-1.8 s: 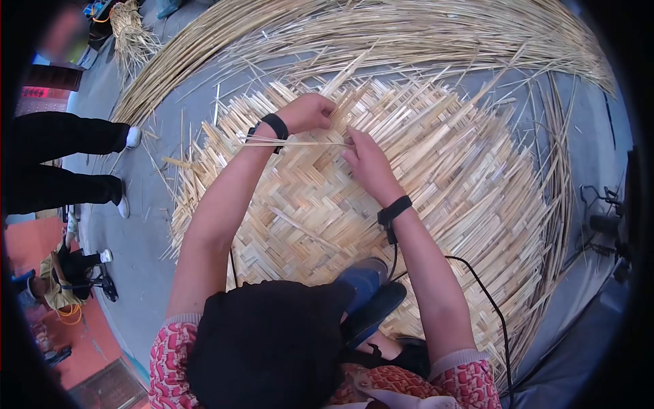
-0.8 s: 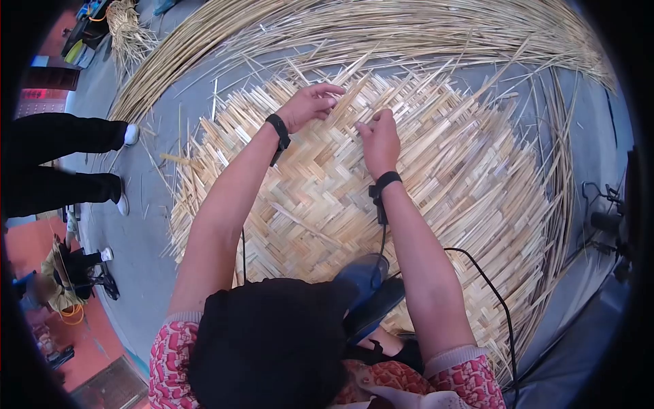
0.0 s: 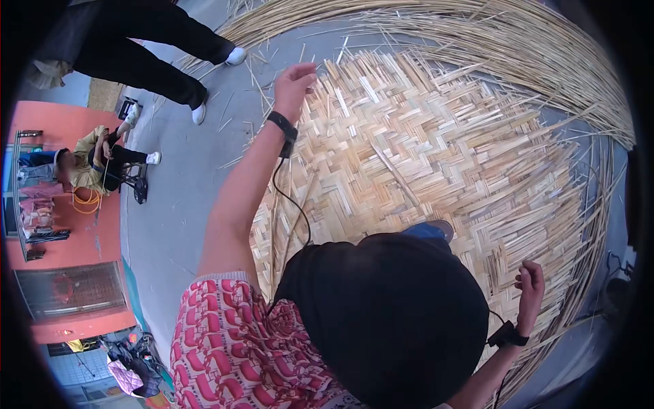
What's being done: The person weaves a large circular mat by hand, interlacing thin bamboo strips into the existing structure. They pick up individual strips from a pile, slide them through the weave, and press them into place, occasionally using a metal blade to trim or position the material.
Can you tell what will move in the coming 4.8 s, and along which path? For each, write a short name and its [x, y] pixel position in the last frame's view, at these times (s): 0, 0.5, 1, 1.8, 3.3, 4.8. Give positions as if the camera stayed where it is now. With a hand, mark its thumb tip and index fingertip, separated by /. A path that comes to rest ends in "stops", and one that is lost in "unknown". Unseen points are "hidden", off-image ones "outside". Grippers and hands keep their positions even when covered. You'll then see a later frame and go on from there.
left hand: [314, 77]/[314, 69] [291, 151]/[290, 151] [290, 176]/[285, 174] [292, 190]/[285, 186] [361, 116]/[364, 94] [456, 83]/[462, 85]
right hand: [524, 270]/[524, 264] [519, 327]/[519, 322] [474, 304]/[470, 299] [451, 282]/[452, 279] [497, 147]/[493, 154] [466, 114]/[466, 115]

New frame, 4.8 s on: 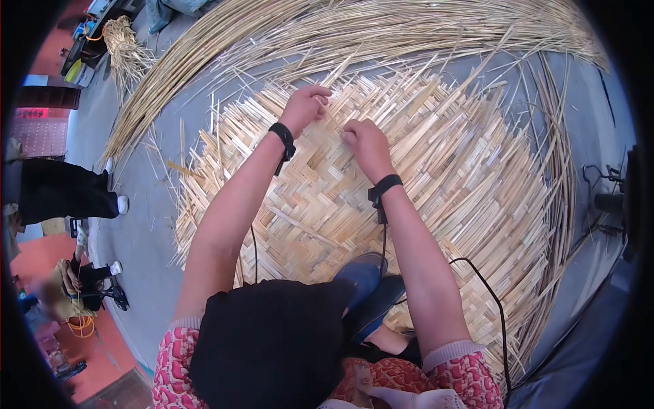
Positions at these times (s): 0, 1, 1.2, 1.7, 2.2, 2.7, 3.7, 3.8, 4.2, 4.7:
left hand: [324, 100]/[332, 98] [322, 113]/[325, 106] [315, 116]/[318, 110] [337, 149]/[332, 144] [362, 144]/[359, 137] [356, 154]/[359, 150] [333, 141]/[335, 133] [336, 159]/[336, 153] [337, 163]/[335, 156] [293, 201]/[293, 198]
right hand: [346, 133]/[348, 132] [365, 133]/[363, 122] [387, 176]/[385, 157] [442, 234]/[450, 215] [529, 408]/[540, 398] [467, 362]/[473, 354] [353, 160]/[360, 157] [357, 154]/[365, 155] [361, 147]/[362, 146] [350, 157]/[358, 158]

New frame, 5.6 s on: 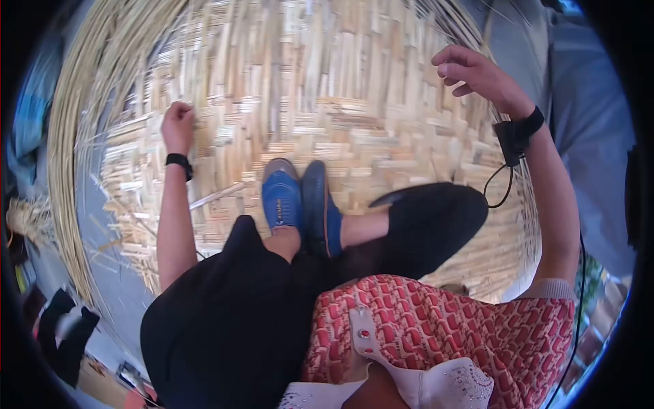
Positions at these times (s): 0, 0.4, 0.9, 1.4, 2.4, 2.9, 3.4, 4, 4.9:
dark curved metal knife: [396, 195] [380, 205] [364, 148] [218, 163] [149, 122] [228, 189] stops
left hand: [189, 112]/[188, 110] [181, 112]/[179, 109] [127, 89]/[126, 89] [132, 79]/[135, 75] [121, 115]/[125, 109] [102, 135]/[110, 131] [139, 104]/[139, 99] [152, 103]/[154, 96] [147, 106]/[144, 99]
right hand: [441, 69]/[437, 70] [391, 202]/[384, 191] [346, 147]/[325, 118] [243, 180]/[210, 146] [169, 131]/[157, 121] [168, 145]/[169, 136] [158, 107]/[166, 105] [159, 98]/[172, 97] [159, 92]/[164, 87]

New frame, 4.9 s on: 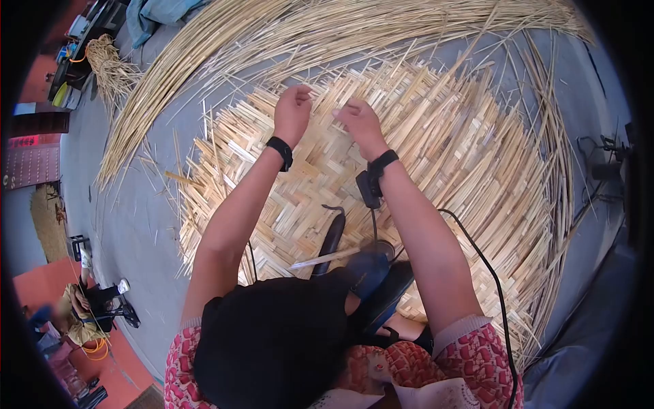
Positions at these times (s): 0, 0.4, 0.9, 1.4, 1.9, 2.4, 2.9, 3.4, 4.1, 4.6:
long flat bamboo strip: hidden hidden hidden hidden hidden hidden [579, 261] [578, 265] [589, 269] [526, 363]
small pile of loose bamboo strips: [557, 158] [557, 158] [557, 158] [558, 267] [568, 274] [569, 280] stops
left hand: [318, 108]/[319, 99] [352, 165]/[348, 133] [351, 190]/[372, 156] [348, 191]/[368, 156] [343, 189]/[365, 154] [343, 189]/[366, 154] [341, 190]/[362, 154] [343, 191]/[361, 153] [354, 193]/[368, 157] [519, 384]/[499, 381]
right hand: [341, 111]/[345, 107] [386, 184]/[383, 157] [560, 370]/[564, 367] [548, 279]/[559, 271] [563, 275]/[566, 276] [564, 278]/[566, 274] [569, 284]/[572, 284] [557, 305]/[559, 303] [568, 330]/[567, 327] [447, 374]/[447, 368]

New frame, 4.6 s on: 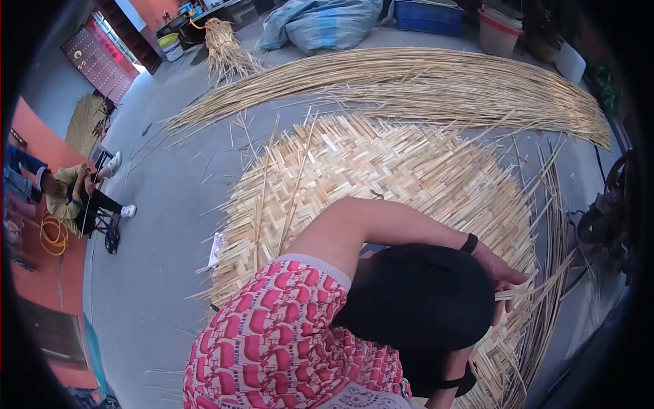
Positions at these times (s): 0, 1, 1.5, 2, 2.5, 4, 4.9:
long flat bamboo strip: [526, 290] [389, 178] [419, 178] [449, 188] [469, 208] [442, 189] [452, 217]
left hand: [525, 272]/[506, 305] [398, 195]/[403, 192] [417, 162]/[419, 155] [440, 144]/[442, 136] [473, 178]/[464, 191] [439, 170]/[440, 172] [440, 177]/[446, 173]
right hand: [450, 325]/[451, 314] [422, 244]/[424, 245] [430, 273]/[435, 273] [456, 256]/[449, 260] [476, 215]/[473, 212] [441, 189]/[444, 190] [443, 186]/[444, 192]

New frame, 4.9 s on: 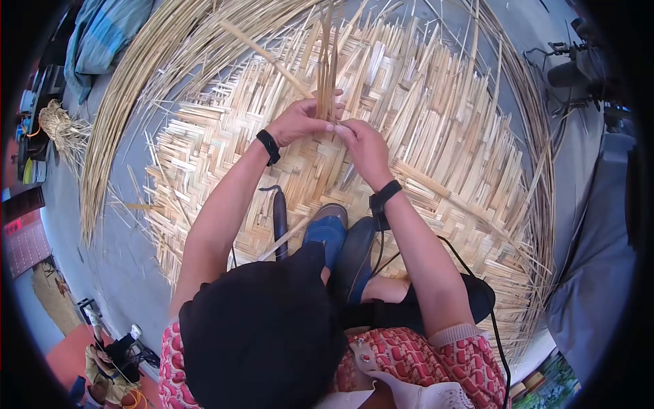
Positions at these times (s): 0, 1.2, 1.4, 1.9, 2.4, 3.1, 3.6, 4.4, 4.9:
long flat bamboo strip: [383, 158] [304, 127] [299, 131] [320, 121] [307, 125] [260, 122] [260, 129] [253, 107] [255, 117]
left hand: [333, 121]/[339, 103] [285, 88]/[289, 84] [294, 97]/[298, 88] [296, 107]/[298, 89] [253, 108]/[253, 101] [242, 77]/[241, 78] [243, 86]/[243, 81] [231, 100]/[235, 86] [243, 91]/[246, 87]
right hand: [346, 127]/[352, 131] [300, 136]/[300, 127] [299, 137]/[300, 130] [310, 116]/[317, 118] [298, 115]/[298, 112] [265, 125]/[263, 120] [267, 127]/[262, 124] [256, 110]/[254, 97] [260, 123]/[260, 118]

